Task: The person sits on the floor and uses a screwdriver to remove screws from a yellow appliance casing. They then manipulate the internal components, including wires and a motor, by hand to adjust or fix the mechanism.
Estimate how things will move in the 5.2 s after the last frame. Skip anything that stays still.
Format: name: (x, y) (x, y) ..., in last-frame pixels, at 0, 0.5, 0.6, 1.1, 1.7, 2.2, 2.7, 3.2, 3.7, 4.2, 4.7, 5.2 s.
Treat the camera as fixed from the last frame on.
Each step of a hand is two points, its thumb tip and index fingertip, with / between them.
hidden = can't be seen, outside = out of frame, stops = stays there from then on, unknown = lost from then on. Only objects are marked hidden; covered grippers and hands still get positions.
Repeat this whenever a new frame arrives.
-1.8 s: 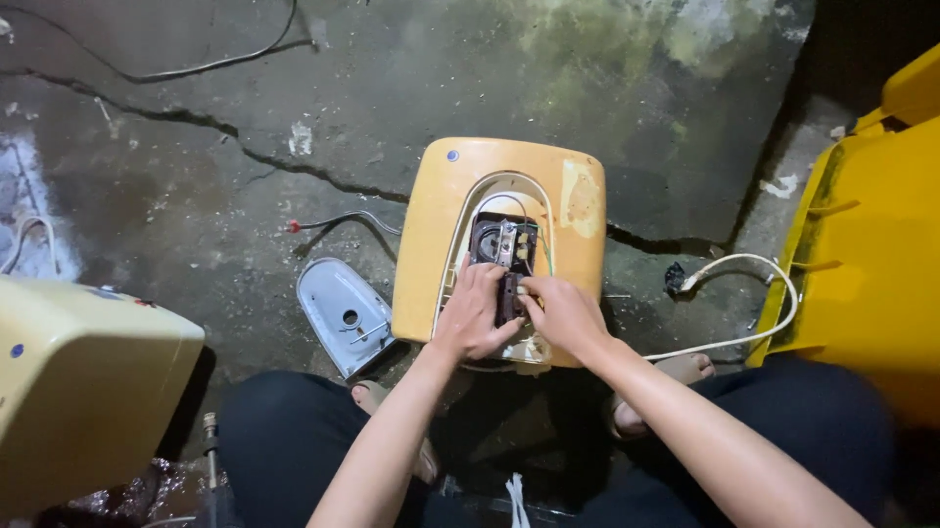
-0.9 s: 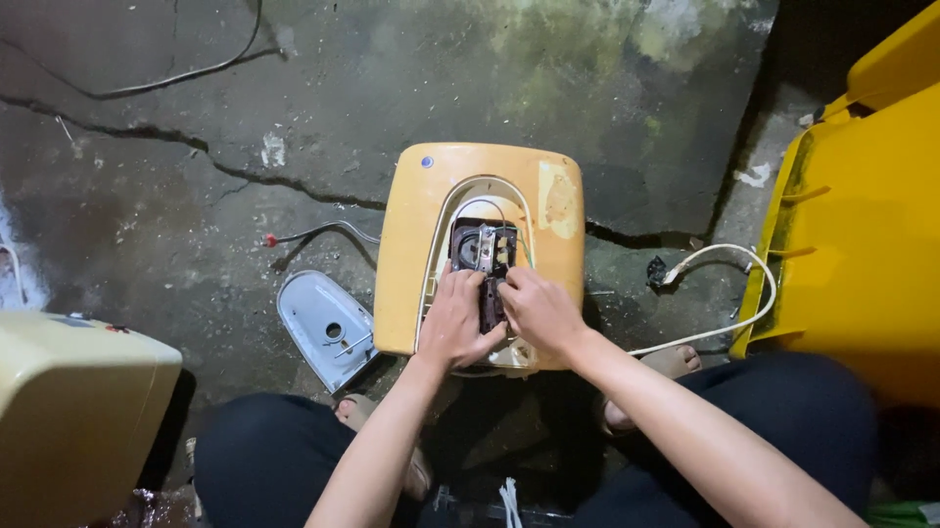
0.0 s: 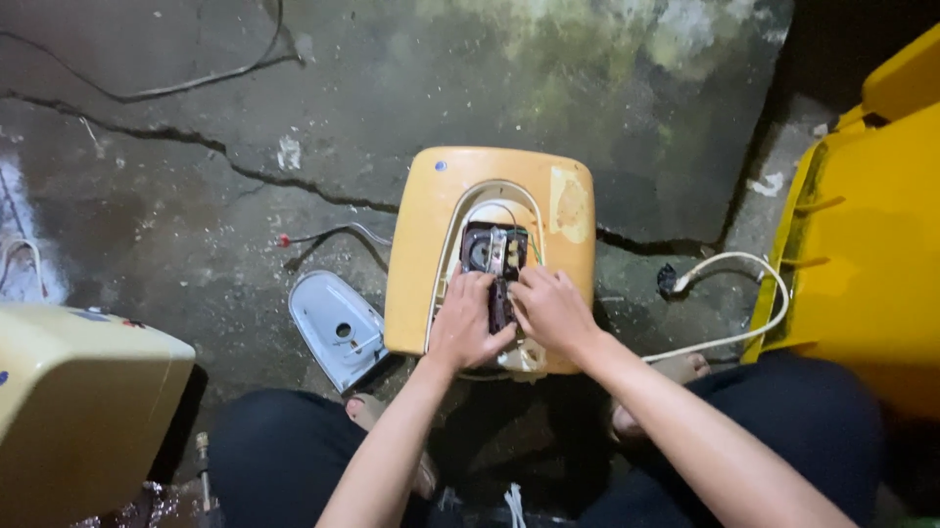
dark maroon thermostat block: (498, 305) (500, 305) (497, 304) (489, 301) (490, 306) (486, 306) (492, 298) (502, 262) (496, 274) (496, 272) (487, 295) (490, 286)
left hand: (515, 329)/(493, 279) (508, 334)/(491, 272) (497, 347)/(483, 279) (443, 308)/(446, 292) (451, 299)/(449, 293) (455, 314)/(459, 307) (469, 345)/(471, 332) (468, 336)/(470, 326) (479, 291)/(480, 308) (467, 280)/(462, 303) (501, 287)/(480, 274) (506, 306)/(470, 257)
right hand: (514, 301)/(519, 300) (543, 300)/(533, 279) (560, 296)/(554, 276) (535, 314)/(528, 289) (507, 334)/(498, 278) (506, 327)/(496, 277) (504, 322)/(509, 265) (501, 290)/(535, 241) (499, 301)/(525, 252) (494, 299)/(526, 249) (489, 329)/(501, 263) (515, 301)/(515, 286)

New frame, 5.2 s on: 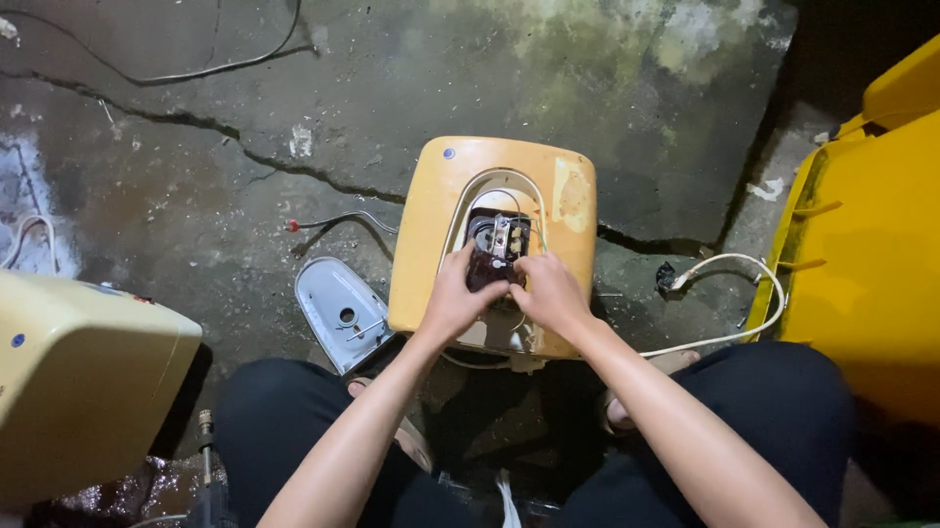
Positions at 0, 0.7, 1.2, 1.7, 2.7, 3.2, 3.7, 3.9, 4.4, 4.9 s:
dark maroon thermostat block: (492, 271) (497, 290) stops
left hand: (508, 290)/(474, 243) (480, 319)/(499, 257) (495, 322)/(497, 259) (496, 324)/(492, 265) (503, 326)/(488, 270) (497, 327)/(490, 265) (500, 327)/(492, 265) stops

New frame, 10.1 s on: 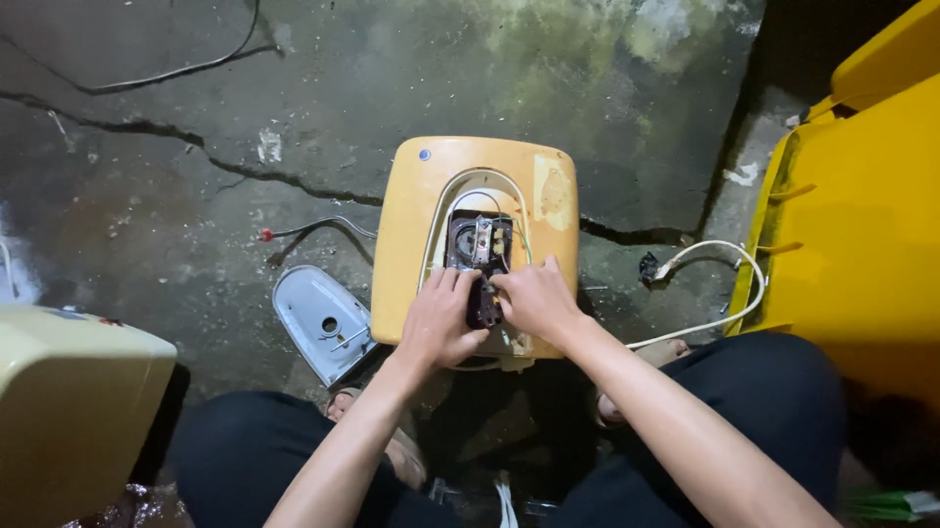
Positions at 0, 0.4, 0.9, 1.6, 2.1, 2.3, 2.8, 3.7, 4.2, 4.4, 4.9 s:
left hand: (485, 335)/(478, 274) (486, 338)/(477, 280) (489, 340)/(477, 280) (483, 337)/(481, 279) (475, 322)/(492, 275) (470, 322)/(488, 277) (472, 327)/(489, 272) (476, 337)/(474, 269) stops

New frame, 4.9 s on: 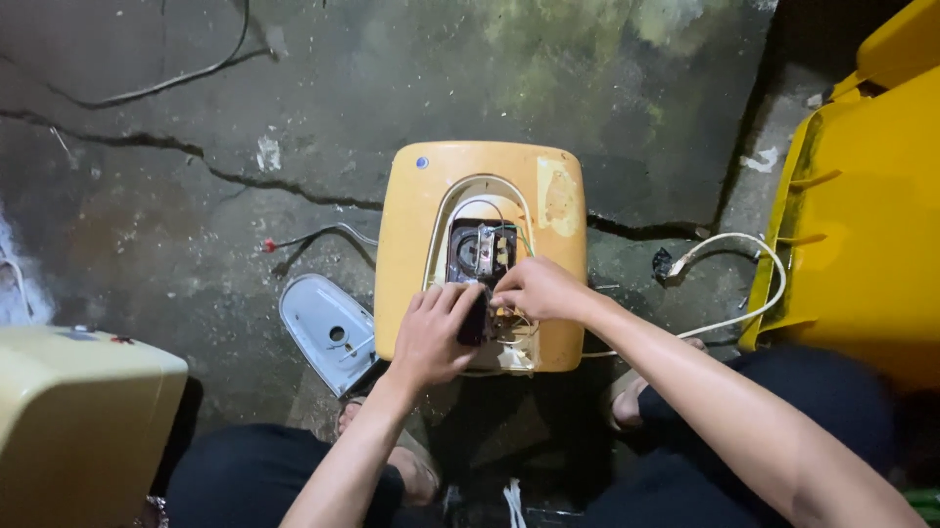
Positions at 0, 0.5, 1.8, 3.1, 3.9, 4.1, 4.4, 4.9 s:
dark maroon thermostat block: (473, 315) (475, 313) (477, 312) (466, 319) (491, 309) stops
left hand: (475, 349)/(481, 286) (475, 348)/(461, 271) (471, 291)/(469, 291) (460, 313)/(438, 264) (491, 344)/(481, 277) (492, 339)/(481, 274) (490, 349)/(487, 275) (496, 344)/(484, 280)
right hand: (501, 303)/(492, 302) (503, 276)/(490, 261) (499, 336)/(495, 289) (524, 291)/(514, 277) (511, 302)/(509, 297) (509, 304)/(507, 296) stops

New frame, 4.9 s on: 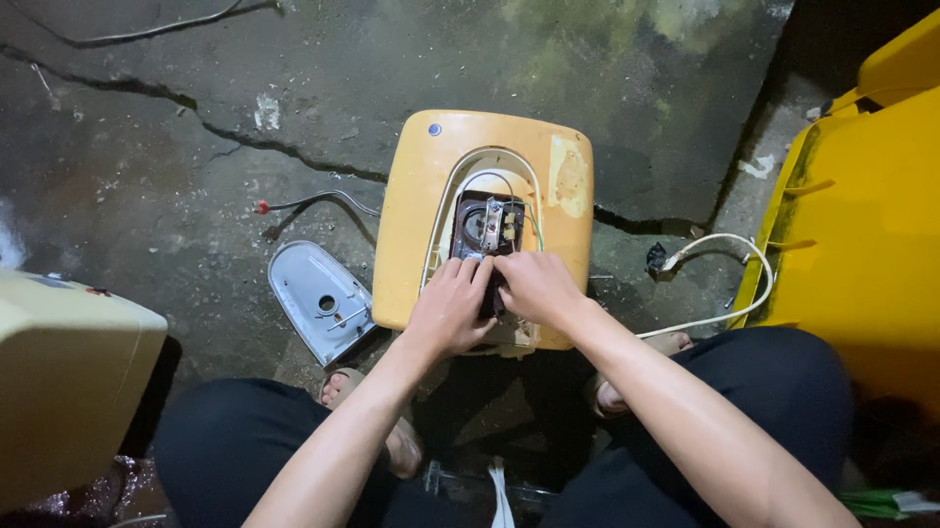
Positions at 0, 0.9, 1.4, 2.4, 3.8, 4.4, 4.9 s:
left hand: (493, 323)/(486, 259) (493, 323)/(486, 260) (494, 321)/(487, 258) (493, 321)/(488, 257) (483, 317)/(492, 257) (478, 321)/(493, 263) (472, 331)/(489, 265)

